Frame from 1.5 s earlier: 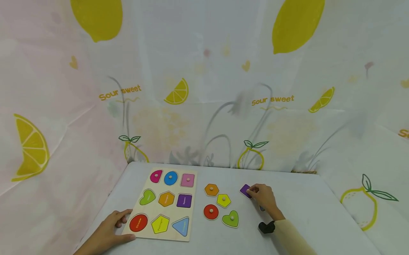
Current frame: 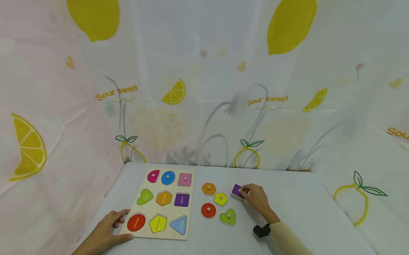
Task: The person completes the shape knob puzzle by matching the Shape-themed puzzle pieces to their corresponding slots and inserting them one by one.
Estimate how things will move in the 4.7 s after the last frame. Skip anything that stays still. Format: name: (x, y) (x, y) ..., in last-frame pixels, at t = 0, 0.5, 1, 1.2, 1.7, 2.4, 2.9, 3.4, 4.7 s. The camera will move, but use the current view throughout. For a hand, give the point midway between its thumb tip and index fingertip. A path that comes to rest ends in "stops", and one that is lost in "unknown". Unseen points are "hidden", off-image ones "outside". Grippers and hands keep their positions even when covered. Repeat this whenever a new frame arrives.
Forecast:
purple square puzzle piece: (238, 191) (234, 193) (230, 194) (228, 196) (223, 196) (217, 196) (212, 197) (205, 198) (185, 199)
right hand: (237, 192) (232, 194) (228, 196) (226, 196) (222, 198) (215, 198) (209, 198) (202, 199) (183, 200)

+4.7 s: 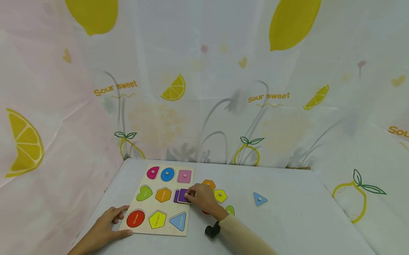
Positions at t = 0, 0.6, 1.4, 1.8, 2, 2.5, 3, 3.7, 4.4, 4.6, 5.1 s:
orange hexagon puzzle piece: (209, 184) (209, 184) (209, 184) (209, 184) (208, 185) (206, 186) (208, 185) (207, 184) (202, 186) (200, 186) (192, 188)
right hand: (182, 197) (178, 197) (177, 197) (185, 193) (190, 191) (201, 186) (204, 186) (204, 184) (198, 186) (195, 187) (188, 189)

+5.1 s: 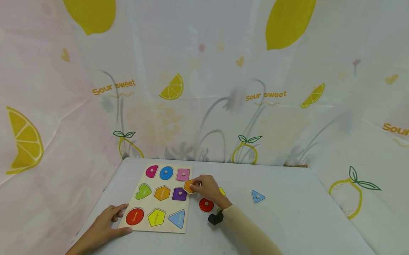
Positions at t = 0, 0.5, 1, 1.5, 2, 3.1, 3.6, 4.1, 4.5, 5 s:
orange hexagon puzzle piece: (190, 186) (183, 188) (175, 189) (169, 191) (164, 192) (162, 193) stops
right hand: (187, 187) (179, 189) (171, 189) (165, 191) (161, 192) (159, 194) (189, 200) (218, 212) (223, 214) (223, 212)

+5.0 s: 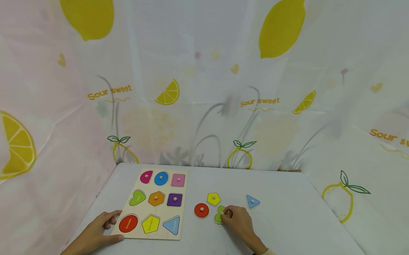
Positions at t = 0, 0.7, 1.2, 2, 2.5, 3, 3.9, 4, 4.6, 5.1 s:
green heart puzzle piece: (220, 215) (216, 212) (206, 207) (189, 205) (172, 201) (159, 197) (144, 197) (143, 197) (137, 199) (137, 198)
right hand: (219, 217) (213, 213) (204, 208) (186, 206) (170, 202) (157, 199) (141, 198) (141, 198) (137, 198) (135, 197)

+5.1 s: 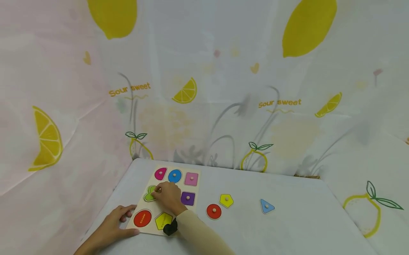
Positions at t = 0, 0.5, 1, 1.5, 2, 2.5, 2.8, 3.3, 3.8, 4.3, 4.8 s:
right hand: (149, 193) (147, 193) (146, 193) (154, 192) (175, 192) (195, 193) (208, 195) (234, 198) (255, 202) (265, 207) (264, 208)

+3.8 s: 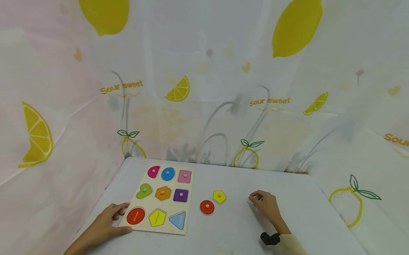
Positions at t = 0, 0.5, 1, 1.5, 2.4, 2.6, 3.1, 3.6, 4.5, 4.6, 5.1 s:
light blue triangle puzzle piece: (257, 201) (256, 201) (256, 201) (256, 200) (241, 203) (238, 204) (230, 205) (223, 206) (208, 207) (206, 208) (197, 211)
right hand: (246, 198) (256, 202) (255, 203) (254, 203) (240, 204) (236, 205) (228, 206) (221, 207) (205, 209) (204, 209) (194, 213)

